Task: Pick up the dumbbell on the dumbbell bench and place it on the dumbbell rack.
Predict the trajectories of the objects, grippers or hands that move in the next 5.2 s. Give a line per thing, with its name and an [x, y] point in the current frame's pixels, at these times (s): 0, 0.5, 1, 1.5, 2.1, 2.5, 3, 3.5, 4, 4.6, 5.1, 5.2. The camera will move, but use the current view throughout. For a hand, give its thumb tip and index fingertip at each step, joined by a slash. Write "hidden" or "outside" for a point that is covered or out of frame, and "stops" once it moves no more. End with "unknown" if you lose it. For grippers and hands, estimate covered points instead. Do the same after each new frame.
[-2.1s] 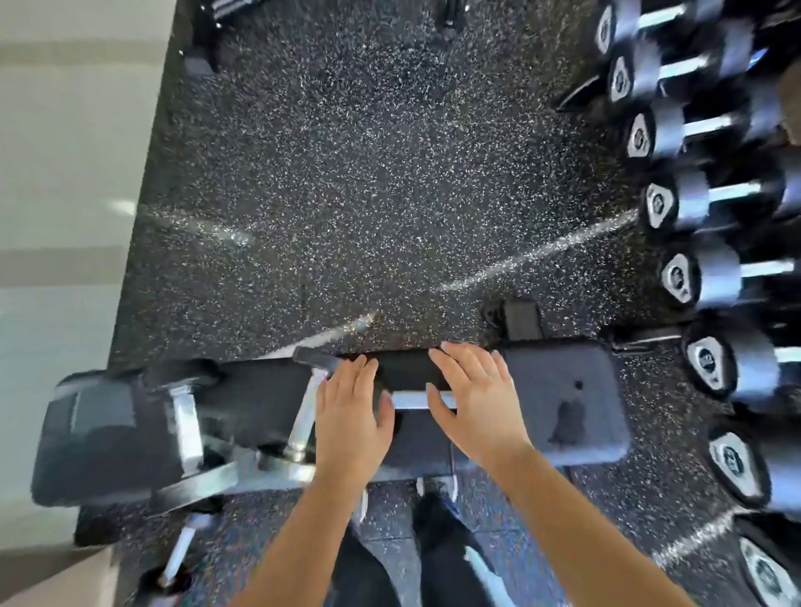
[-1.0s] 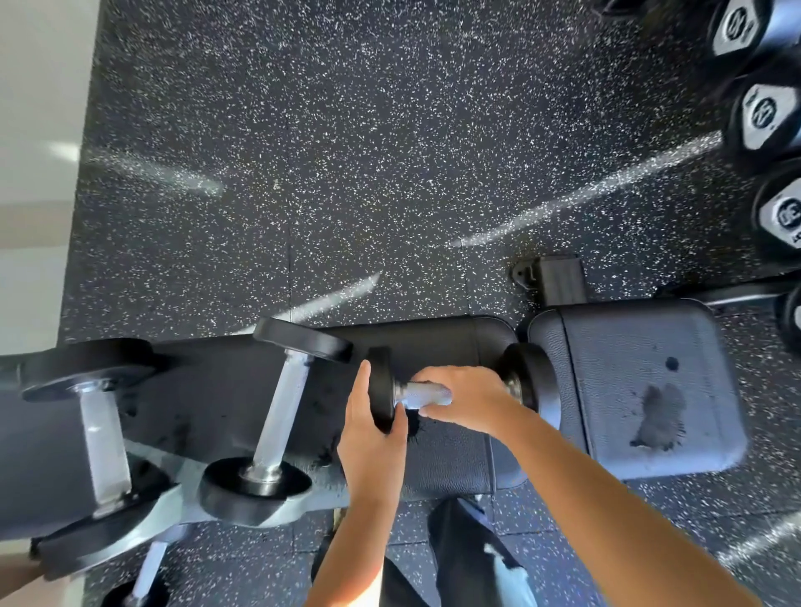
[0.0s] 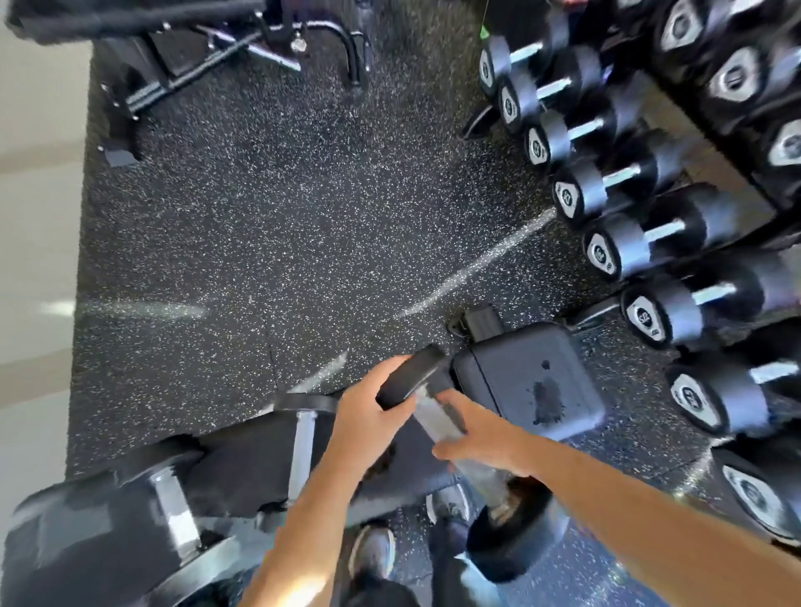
small black dumbbell with chrome handle: [463, 453] [612, 513] outside hidden hidden hidden outside hidden hidden outside outside outside
left hand: [417, 396]/[414, 358] [616, 340]/[653, 252] unknown
right hand: [433, 448]/[426, 405] [567, 476]/[567, 403] outside unknown

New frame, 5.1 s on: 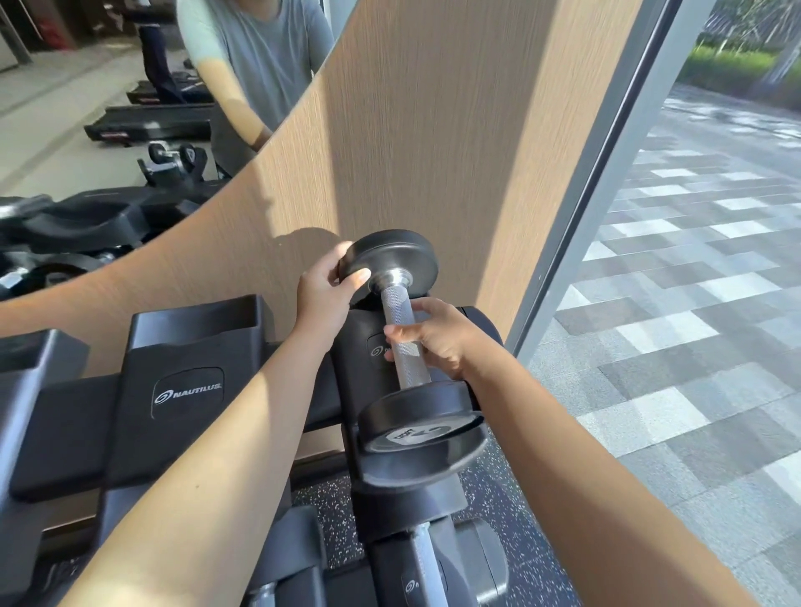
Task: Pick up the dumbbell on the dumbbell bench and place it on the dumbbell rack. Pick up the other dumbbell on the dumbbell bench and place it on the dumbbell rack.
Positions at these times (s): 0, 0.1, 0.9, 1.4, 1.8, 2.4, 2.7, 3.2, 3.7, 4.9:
small black dumbbell with chrome handle: [405, 340] [405, 340] [399, 374] [410, 372] [410, 376] [416, 371] [418, 378] [418, 384] [424, 395] hidden
left hand: [365, 275]/[357, 245] [363, 274]/[355, 245] [395, 431]/[394, 386] [404, 421]/[405, 375] [401, 426]/[400, 387] [405, 425]/[405, 385] [416, 421]/[413, 378] [414, 425]/[407, 382] [410, 444]/[391, 389] unknown
right hand: [378, 332]/[396, 311] [381, 335]/[394, 312] [435, 405]/[433, 379] [462, 412]/[457, 388] [465, 413]/[456, 380] [457, 412]/[447, 380] [466, 415]/[459, 386] [466, 412]/[456, 380] [461, 426]/[457, 377] unknown

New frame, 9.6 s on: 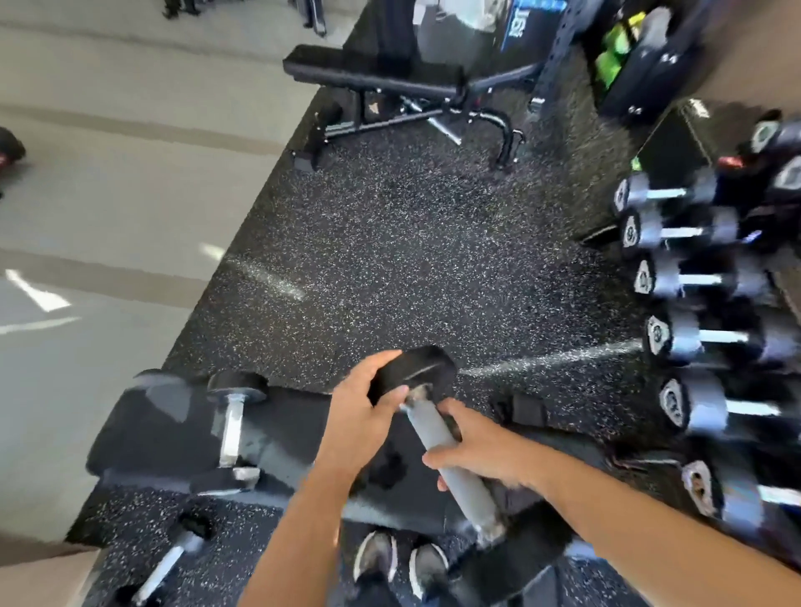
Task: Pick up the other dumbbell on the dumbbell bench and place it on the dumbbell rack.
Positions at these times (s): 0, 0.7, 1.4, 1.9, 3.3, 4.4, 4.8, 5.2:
small black dumbbell with chrome handle: [451, 463] [700, 603] hidden hidden hidden hidden hidden hidden
left hand: [400, 389]/[402, 354] [741, 484]/outside unknown
right hand: [422, 458]/[423, 416] [683, 564]/[713, 546] outside unknown

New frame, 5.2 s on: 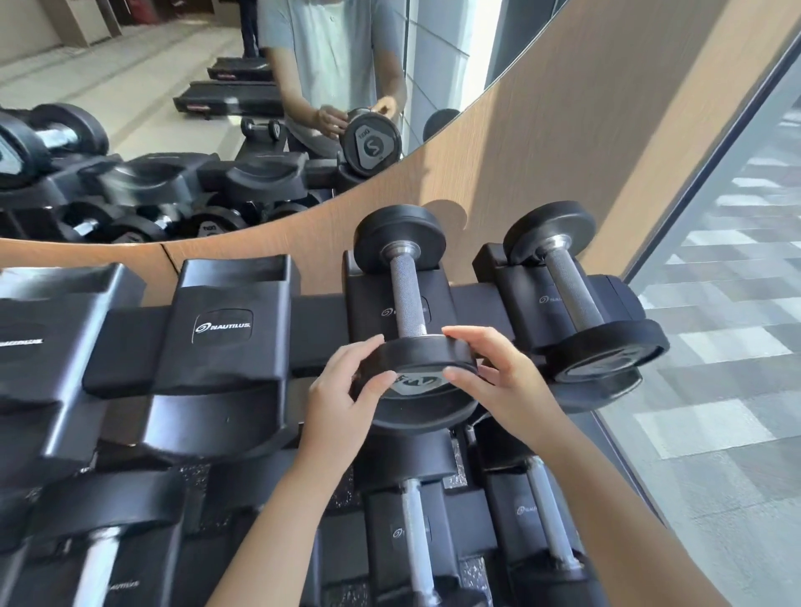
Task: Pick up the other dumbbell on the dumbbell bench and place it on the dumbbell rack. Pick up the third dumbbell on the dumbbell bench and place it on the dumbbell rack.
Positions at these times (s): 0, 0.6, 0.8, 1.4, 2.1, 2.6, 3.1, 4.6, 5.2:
left hand: [390, 371]/[388, 335] [414, 363]/[402, 333] [397, 373]/[385, 332] [387, 373]/[389, 339] [392, 366]/[387, 334] [374, 431]/[377, 389] outside/[399, 600] unknown
right hand: [438, 368]/[438, 334] [466, 371]/[460, 348] [467, 369]/[460, 346] [455, 362]/[448, 333] [459, 370]/[455, 338] [457, 437]/[472, 383] outside/[487, 552] unknown

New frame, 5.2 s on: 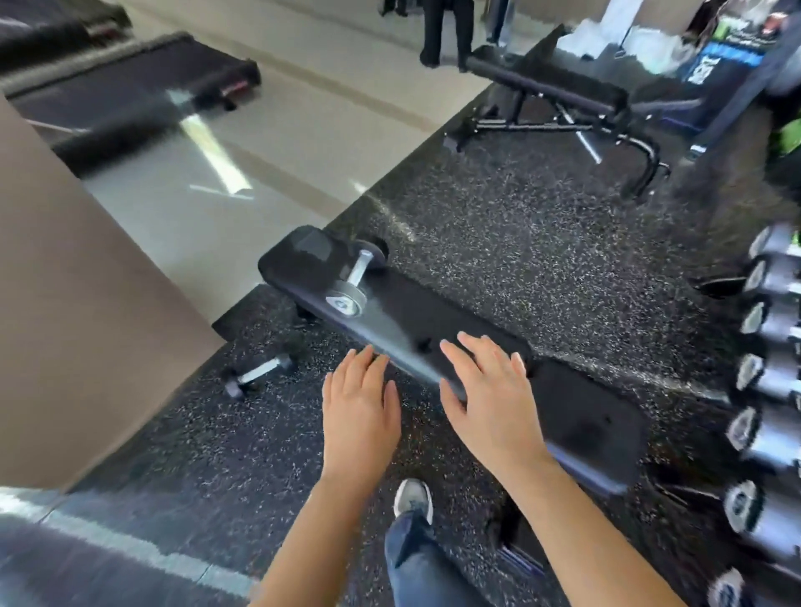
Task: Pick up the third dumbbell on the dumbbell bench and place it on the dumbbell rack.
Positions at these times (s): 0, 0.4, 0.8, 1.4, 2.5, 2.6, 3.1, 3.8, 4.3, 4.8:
thicker black dumbbell with chrome handle: [358, 272] [358, 272] [358, 272] [358, 272] [358, 273] [359, 274] [377, 288] [346, 182] [352, 112] [503, 162]
left hand: [386, 390]/[381, 363] [334, 269]/[326, 251] [277, 207]/[269, 194] [327, 255]/[314, 250] [350, 286]/[323, 289] [349, 288]/[326, 290] [350, 285]/[340, 274] [326, 153]/[318, 126] [352, 44]/[358, 19] [546, 81]/[580, 22]
right hand: [444, 383]/[447, 348] [380, 253]/[379, 230] [317, 211]/[313, 196] [345, 251]/[336, 242] [354, 293]/[356, 286] [357, 296]/[362, 285] [375, 304]/[374, 302] [335, 195]/[336, 190] [333, 102]/[344, 105] [489, 140]/[501, 144]

